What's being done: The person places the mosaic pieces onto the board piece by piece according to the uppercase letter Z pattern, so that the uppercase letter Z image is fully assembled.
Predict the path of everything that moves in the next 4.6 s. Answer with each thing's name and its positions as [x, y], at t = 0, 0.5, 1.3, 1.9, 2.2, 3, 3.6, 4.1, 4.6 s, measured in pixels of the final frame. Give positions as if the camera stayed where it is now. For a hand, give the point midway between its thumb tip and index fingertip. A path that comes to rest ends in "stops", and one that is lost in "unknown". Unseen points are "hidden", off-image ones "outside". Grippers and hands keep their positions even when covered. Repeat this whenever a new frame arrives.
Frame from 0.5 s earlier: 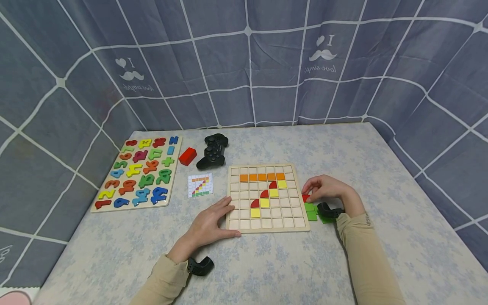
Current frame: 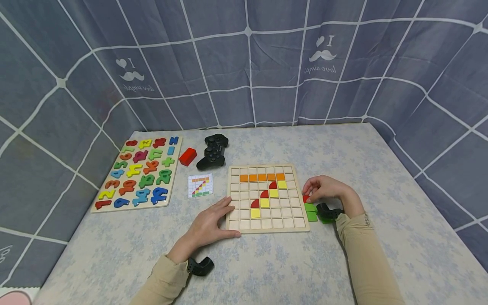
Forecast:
red quarter-circle mosaic tile: [306, 198] [306, 199] [304, 195] [275, 198] [259, 204] [245, 215] stops
right hand: [304, 199] [305, 199] [301, 195] [272, 198] [255, 201] [242, 213] [271, 196] [300, 195] [307, 203]

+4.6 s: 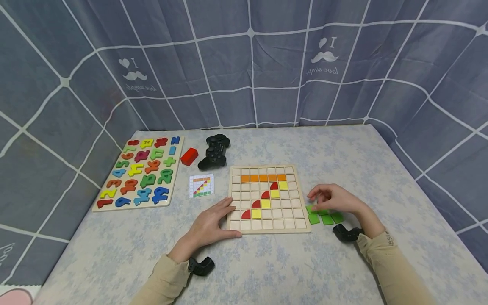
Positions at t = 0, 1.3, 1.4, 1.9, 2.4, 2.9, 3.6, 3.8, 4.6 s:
green square mosaic tile: [311, 208] [311, 209] [311, 209] [313, 208] [304, 202] [269, 207] [245, 225] stops
right hand: [308, 204] [310, 209] [310, 209] [310, 209] [303, 203] [269, 207] [244, 222] [247, 219] [300, 197]

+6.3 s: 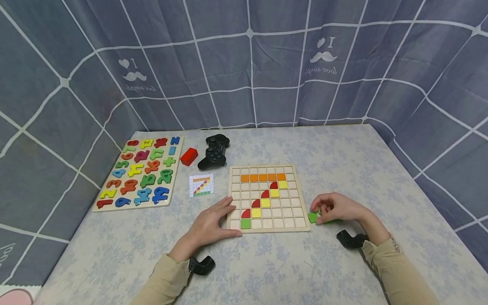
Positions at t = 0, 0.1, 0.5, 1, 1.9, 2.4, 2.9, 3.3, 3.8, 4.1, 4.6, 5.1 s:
green square mosaic tile: [313, 218] [313, 218] [313, 217] [315, 215] [299, 208] [263, 216] [256, 223] stops
right hand: [313, 217] [313, 217] [312, 218] [313, 218] [297, 207] [263, 214] [255, 223] [275, 212] [304, 202] [310, 200] [315, 202] [317, 206]

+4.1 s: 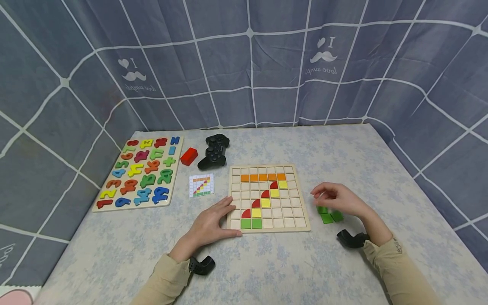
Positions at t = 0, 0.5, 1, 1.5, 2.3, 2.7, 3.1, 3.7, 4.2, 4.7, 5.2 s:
green square mosaic tile: [322, 209] [322, 209] [321, 208] [322, 209] [323, 208] [323, 207] [306, 205] [274, 215] [268, 222] stops
right hand: [311, 200] [315, 202] [317, 206] [319, 209] [319, 209] [320, 209] [307, 206] [274, 213] [268, 216] [298, 206] [316, 206]

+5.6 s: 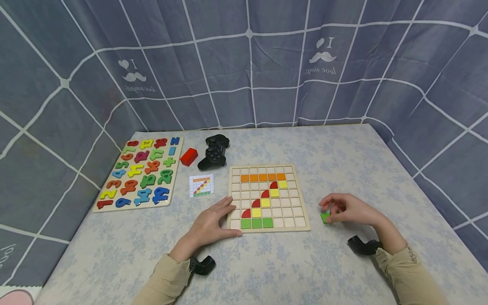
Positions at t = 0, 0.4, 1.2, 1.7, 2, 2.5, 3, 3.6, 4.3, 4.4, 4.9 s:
green square mosaic tile: [326, 217] [326, 217] [325, 216] [325, 215] [322, 211] [309, 209] [285, 219] [278, 222] stops
right hand: [321, 213] [321, 216] [322, 216] [320, 216] [317, 213] [303, 212] [283, 217] [280, 221] [307, 209] [309, 208] [319, 206]

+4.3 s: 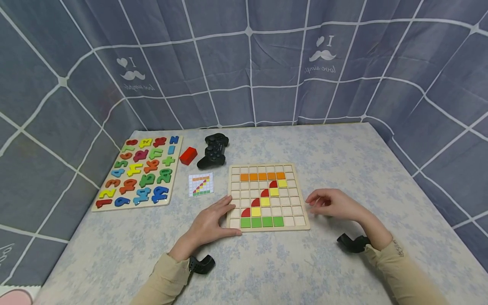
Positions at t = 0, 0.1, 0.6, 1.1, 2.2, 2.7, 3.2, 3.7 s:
green square mosaic tile: [332, 213] [332, 213] [332, 213] [328, 211] [329, 211] [321, 205] [305, 212] hidden
right hand: [307, 208] [309, 207] [319, 205] [323, 208] [327, 211] [318, 206] [301, 210] unknown

